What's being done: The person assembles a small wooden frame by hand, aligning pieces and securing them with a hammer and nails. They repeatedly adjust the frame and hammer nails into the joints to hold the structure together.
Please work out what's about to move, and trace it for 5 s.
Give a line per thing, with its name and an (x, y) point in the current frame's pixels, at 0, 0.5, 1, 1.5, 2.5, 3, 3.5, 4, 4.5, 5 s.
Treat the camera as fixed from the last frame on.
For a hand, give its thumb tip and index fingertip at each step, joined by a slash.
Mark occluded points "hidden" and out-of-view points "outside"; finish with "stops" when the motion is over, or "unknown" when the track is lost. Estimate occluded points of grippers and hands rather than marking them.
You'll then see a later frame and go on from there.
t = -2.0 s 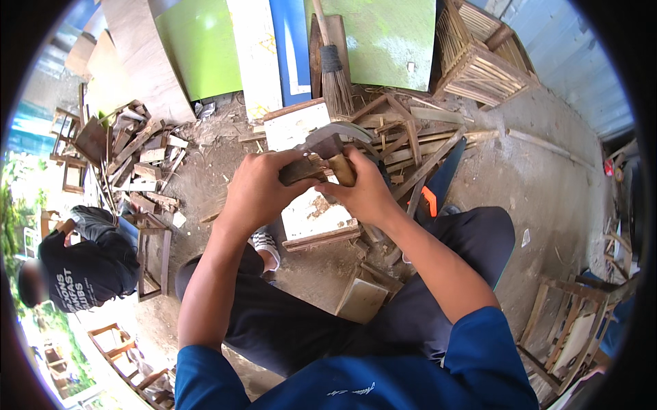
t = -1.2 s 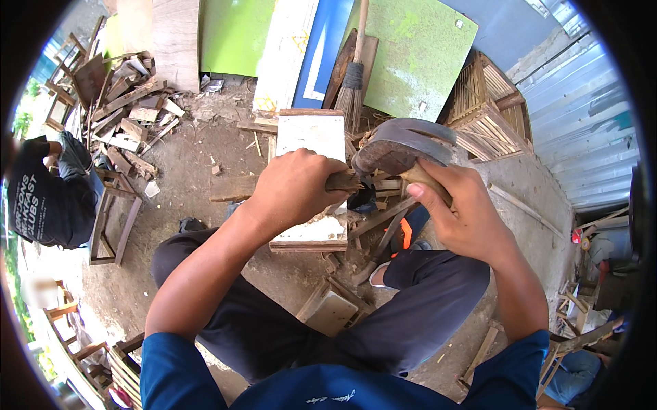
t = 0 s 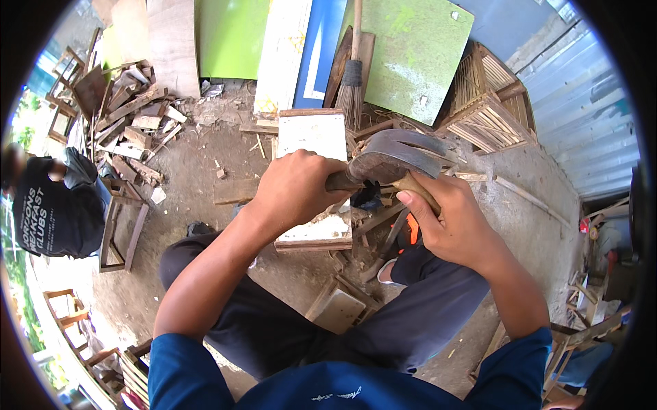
claw hammer with wooden handle: (409, 182) (407, 184) (406, 190) (406, 190) (446, 188) (454, 190) (458, 192) (463, 196) (459, 199) (425, 193)
L-shaped wooden frame piece: (342, 181) (340, 181) (341, 181) (340, 182) (335, 165) (359, 155) (363, 147) (366, 149) (366, 149) (331, 138)
left hand: (341, 193)/(337, 176) (342, 193)/(337, 176) (343, 195)/(336, 180) (345, 195)/(339, 177) (313, 173)/(305, 143) (318, 166)/(320, 121) (320, 135)/(314, 101) (307, 128)/(328, 152) (306, 131)/(312, 102) (275, 126)/(271, 98)
right hand: (400, 195)/(400, 178) (397, 196)/(396, 179) (396, 197)/(391, 183) (400, 194)/(394, 187) (430, 174)/(430, 173) (445, 172)/(440, 166) (445, 176)/(447, 172) (453, 176)/(450, 176) (441, 187)/(450, 174) (421, 176)/(413, 178)

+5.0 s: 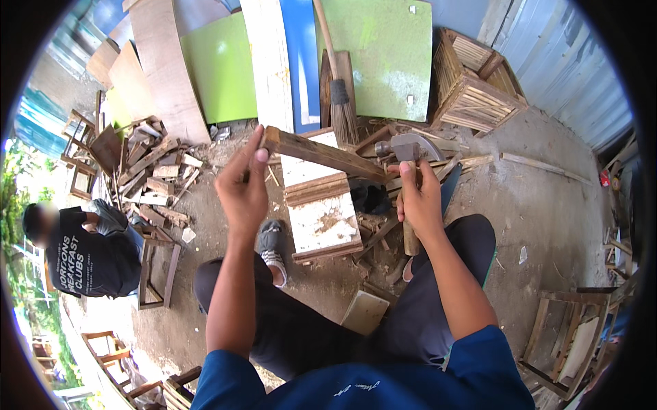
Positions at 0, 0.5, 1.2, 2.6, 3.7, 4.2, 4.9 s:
claw hammer with wooden handle: (409, 179) (343, 212) (346, 226) (346, 226) (346, 226) (346, 218) (331, 151)
L-shaped wooden frame piece: (313, 152) (249, 150) (262, 169) (324, 149) (262, 150) (243, 154) (246, 159)
left hand: (263, 151)/(257, 130) (207, 153)/(208, 143) (207, 165)/(211, 157) (310, 159)/(310, 129) (230, 160)/(223, 143) (213, 162)/(208, 149) (220, 164)/(216, 151)
right hand: (405, 166)/(401, 171) (351, 220)/(343, 202) (407, 183)/(406, 181) (367, 213)/(368, 209) (380, 213)/(380, 218) (367, 201)/(379, 210) (351, 139)/(364, 148)

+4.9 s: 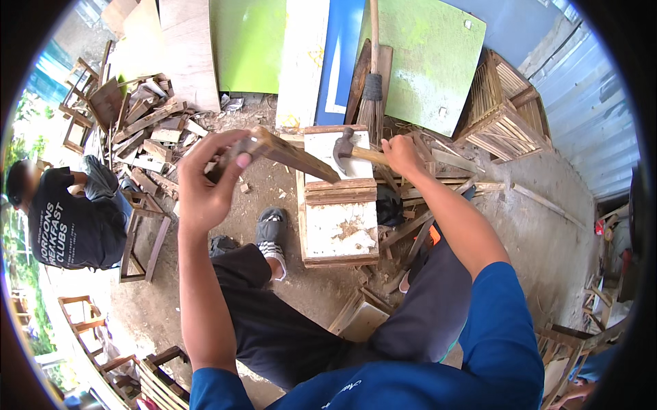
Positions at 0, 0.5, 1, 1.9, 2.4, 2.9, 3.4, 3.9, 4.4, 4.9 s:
L-shaped wooden frame piece: (282, 152) (373, 216) (373, 218) (375, 211) (374, 207) (375, 206) (376, 207) (375, 207) (374, 212) (374, 214)
left hand: (249, 152)/(245, 134) (363, 220)/(370, 204) (364, 223)/(370, 206) (366, 220)/(371, 199) (364, 215)/(372, 194) (366, 215)/(371, 194) (368, 216)/(370, 195) (368, 215)/(372, 195) (371, 211)/(374, 196) (368, 210)/(373, 195)
right hand: (381, 141)/(392, 154) (393, 137)/(385, 125) (442, 197)/(425, 180) (392, 195)/(383, 201) (395, 187)/(387, 174) (393, 196)/(394, 186) (391, 202)/(394, 197) stops

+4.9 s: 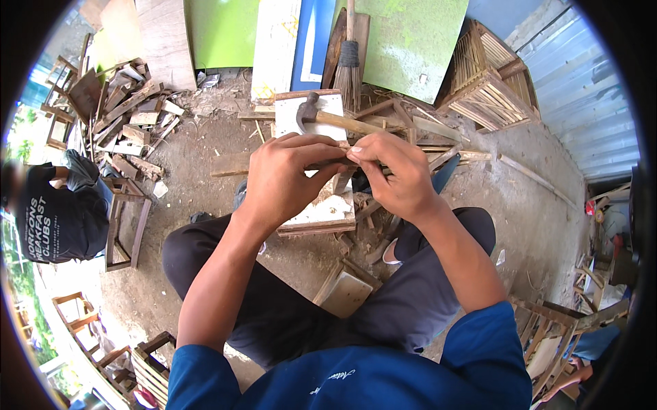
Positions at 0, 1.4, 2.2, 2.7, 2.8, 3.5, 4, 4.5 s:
claw hammer with wooden handle: (332, 119) (332, 119) (334, 124) (496, 103) (524, 117) (430, 173) (433, 178) (443, 181)
small metal nail: (346, 150) (356, 167) hidden hidden hidden hidden hidden hidden
left hand: (335, 167)/(340, 152) (348, 169)/(346, 164) (347, 167)/(345, 159) (357, 170)/(353, 164) (358, 170)/(352, 166) (360, 171)/(352, 165) (358, 170)/(353, 163) (353, 171)/(352, 151)
right hand: (355, 158)/(360, 154) (408, 110)/(404, 114) (349, 139)/(359, 136) (468, 124)/(465, 116) (493, 133)/(494, 109) (434, 210)/(432, 154) (432, 211)/(436, 156) (442, 214)/(447, 159)

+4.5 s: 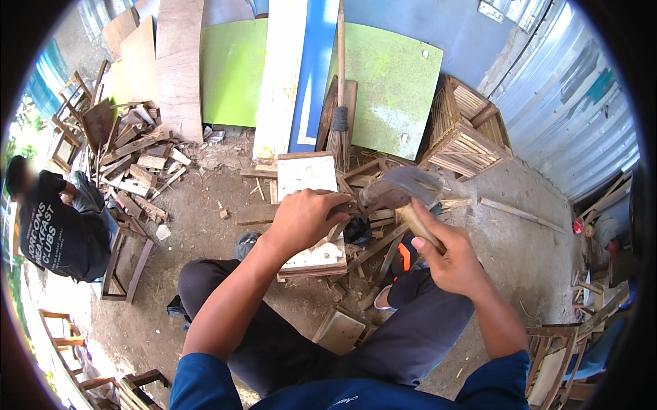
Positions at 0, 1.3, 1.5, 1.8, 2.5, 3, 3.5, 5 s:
claw hammer with wooden handle: (411, 213) (416, 211) (457, 198) (390, 223) (395, 210) (390, 214) (393, 211) (444, 213)
L-shaped wooden frame piece: (340, 215) (338, 216) (340, 215) (335, 213) (334, 217) (335, 218) (338, 214) (351, 186)
left hand: (344, 218)/(343, 202) (343, 219)/(343, 202) (344, 219)/(346, 201) (341, 218)/(343, 200) (334, 224)/(336, 207) (333, 224)/(332, 211) (333, 223)/(326, 193) (307, 175)/(307, 155)
right hand: (416, 242)/(416, 200) (419, 242)/(421, 204) (451, 236)/(465, 190) (393, 251)/(396, 213) (405, 245)/(410, 202) (401, 247)/(404, 213) (406, 244)/(406, 209) (427, 205)/(417, 212)

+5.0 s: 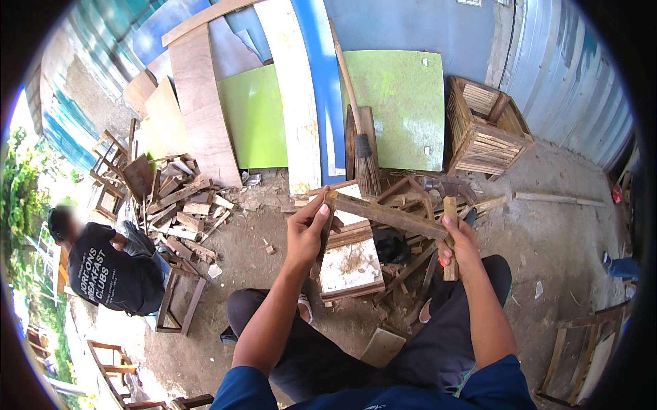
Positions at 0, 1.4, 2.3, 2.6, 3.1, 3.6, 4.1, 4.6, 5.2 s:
claw hammer with wooden handle: (451, 220) (448, 216) (429, 234) (422, 266) (408, 286) hidden hidden hidden (404, 291)
L-shaped wooden frame piece: (370, 210) (367, 224) (339, 237) (337, 237) (333, 226) (326, 220) (326, 213) (333, 220) (348, 241)
left hand: (327, 207)/(327, 189) (346, 225)/(330, 210) (338, 254)/(334, 231) (339, 249)/(335, 227) (330, 241)/(328, 217) (322, 239)/(321, 209) (328, 225)/(324, 203) (334, 232)/(328, 212) (358, 250)/(346, 235)
right hand: (444, 215)/(438, 223) (424, 241)/(436, 229) (423, 237)/(423, 247) (420, 278)/(426, 274) (403, 267)/(404, 265) (386, 251)/(380, 251) (387, 251)/(385, 251) (400, 243)/(399, 241) (416, 228)/(415, 217)

